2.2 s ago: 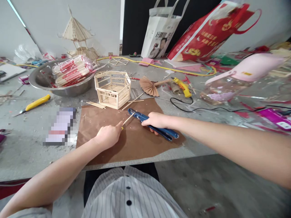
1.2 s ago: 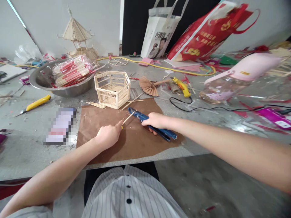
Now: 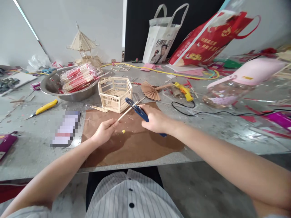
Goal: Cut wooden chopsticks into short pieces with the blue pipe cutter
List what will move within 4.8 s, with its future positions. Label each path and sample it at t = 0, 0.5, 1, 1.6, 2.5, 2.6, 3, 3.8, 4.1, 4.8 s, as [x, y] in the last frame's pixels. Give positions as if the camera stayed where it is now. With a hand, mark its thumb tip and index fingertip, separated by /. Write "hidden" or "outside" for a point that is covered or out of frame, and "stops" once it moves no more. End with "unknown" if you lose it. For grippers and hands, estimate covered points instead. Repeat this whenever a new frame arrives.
blue pipe cutter: [145, 116] [151, 115] [157, 117] [157, 117] [157, 117] [157, 116] [156, 112] [136, 106] [138, 109] [153, 107]
wooden chopstick: [119, 120] [120, 118] [113, 117] [113, 120] stops
wooden chopstick: [136, 104] [136, 104] [136, 104] [130, 111] [119, 122] [118, 123] [118, 124] [113, 120] [119, 128] [120, 123]
left hand: [119, 123]/[121, 123] [117, 122]/[118, 124] [109, 123]/[112, 117] [114, 121]/[115, 119] [120, 123]/[124, 126] [119, 124]/[122, 127] [121, 126]/[123, 129] [118, 118]/[119, 127] [122, 122]/[125, 132] [122, 123]/[126, 125]
right hand: [144, 121]/[136, 109] [148, 120]/[145, 107] [145, 112]/[142, 108] [131, 117]/[127, 117] [146, 120]/[146, 118] [157, 123]/[162, 119] [166, 118]/[167, 117] [140, 120]/[139, 122] [140, 121]/[133, 110] [152, 115]/[142, 109]

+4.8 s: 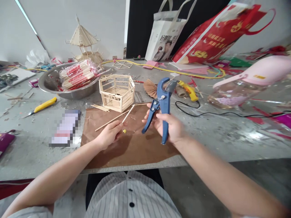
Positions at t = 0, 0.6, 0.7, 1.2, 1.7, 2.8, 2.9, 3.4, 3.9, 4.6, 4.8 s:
blue pipe cutter: [160, 108] [155, 128] [153, 128] [152, 130] [152, 130] [152, 129] [152, 129] [150, 131] [150, 130] [147, 129] [148, 128]
wooden chopstick: [122, 124] [120, 132] [120, 132] [121, 132] [122, 131] [120, 127] [121, 128] [122, 127] stops
left hand: [124, 124]/[128, 125] [126, 129]/[128, 132] [126, 130]/[128, 133] [127, 130]/[124, 137] [124, 130]/[122, 135] [121, 128]/[122, 130] [122, 129]/[123, 133] [124, 129]/[124, 133] [124, 129]/[124, 130] [122, 129]/[121, 124] [122, 128]/[122, 124]
right hand: [156, 115]/[146, 108] [149, 132]/[149, 133] [147, 133]/[149, 134] [149, 134]/[151, 135] [149, 136]/[148, 135] [143, 130]/[146, 133] [143, 131]/[146, 133] [143, 131]/[148, 137] [143, 131]/[148, 138] [140, 129]/[146, 135] [139, 129]/[146, 135]

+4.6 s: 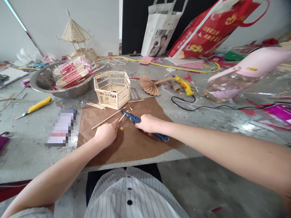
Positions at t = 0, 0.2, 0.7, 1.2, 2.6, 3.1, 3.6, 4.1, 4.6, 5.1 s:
blue pipe cutter: [143, 125] [143, 124] [143, 124] [143, 125] [149, 123] [163, 118] [159, 108] [159, 106] [166, 96] [154, 124]
right hand: [137, 126]/[143, 132] [136, 126]/[142, 131] [136, 125]/[142, 130] [137, 126]/[142, 131] [142, 125]/[142, 127] [158, 122]/[161, 124] [160, 113]/[159, 98] [163, 101]/[155, 92] [167, 98]/[158, 88] [149, 129]/[149, 129]

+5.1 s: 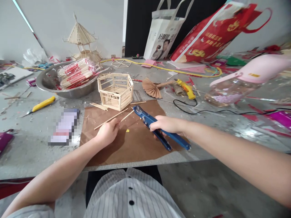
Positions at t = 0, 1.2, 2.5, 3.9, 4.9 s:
blue pipe cutter: [157, 126] [149, 131] [146, 130] stops
right hand: [151, 131]/[151, 130] [144, 132]/[144, 133] [139, 131]/[143, 135] [140, 132]/[143, 137] [140, 132]/[141, 136]

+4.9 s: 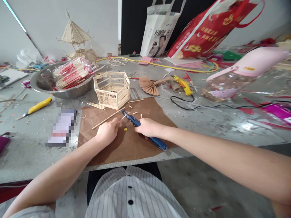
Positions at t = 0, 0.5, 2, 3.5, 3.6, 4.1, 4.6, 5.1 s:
blue pipe cutter: [143, 129] [142, 129] [141, 129] [145, 125] [145, 125] [150, 125] [148, 127] [147, 128]
left hand: [119, 124]/[119, 121] [117, 124]/[117, 121] [118, 124]/[117, 121] [118, 129]/[119, 120] [118, 129]/[119, 120] [118, 125]/[118, 121] [119, 127]/[120, 122] [119, 128]/[117, 127]
right hand: [137, 130]/[139, 134] [136, 130]/[139, 133] [135, 129]/[138, 132] [137, 111]/[142, 128] [137, 111]/[142, 128] [140, 112]/[143, 126] [139, 127]/[143, 131] [140, 127]/[145, 135]

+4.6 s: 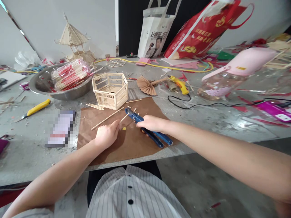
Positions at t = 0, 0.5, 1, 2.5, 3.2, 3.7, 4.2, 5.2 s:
blue pipe cutter: [146, 127] [145, 127] [145, 129] [144, 129] [142, 128] [144, 127] [143, 130] [142, 131]
left hand: [118, 127]/[118, 122] [118, 128]/[116, 127] [118, 128]/[117, 127] [118, 128]/[118, 126] [118, 128]/[117, 125] [117, 126]/[115, 122] [118, 128]/[119, 122] [117, 128]/[119, 122]
right hand: [137, 126]/[141, 130] [138, 127]/[144, 134] [136, 127]/[140, 130] [137, 127]/[139, 130] [134, 129]/[138, 129] [137, 128]/[139, 131] [135, 130]/[139, 135] [134, 130]/[138, 135]

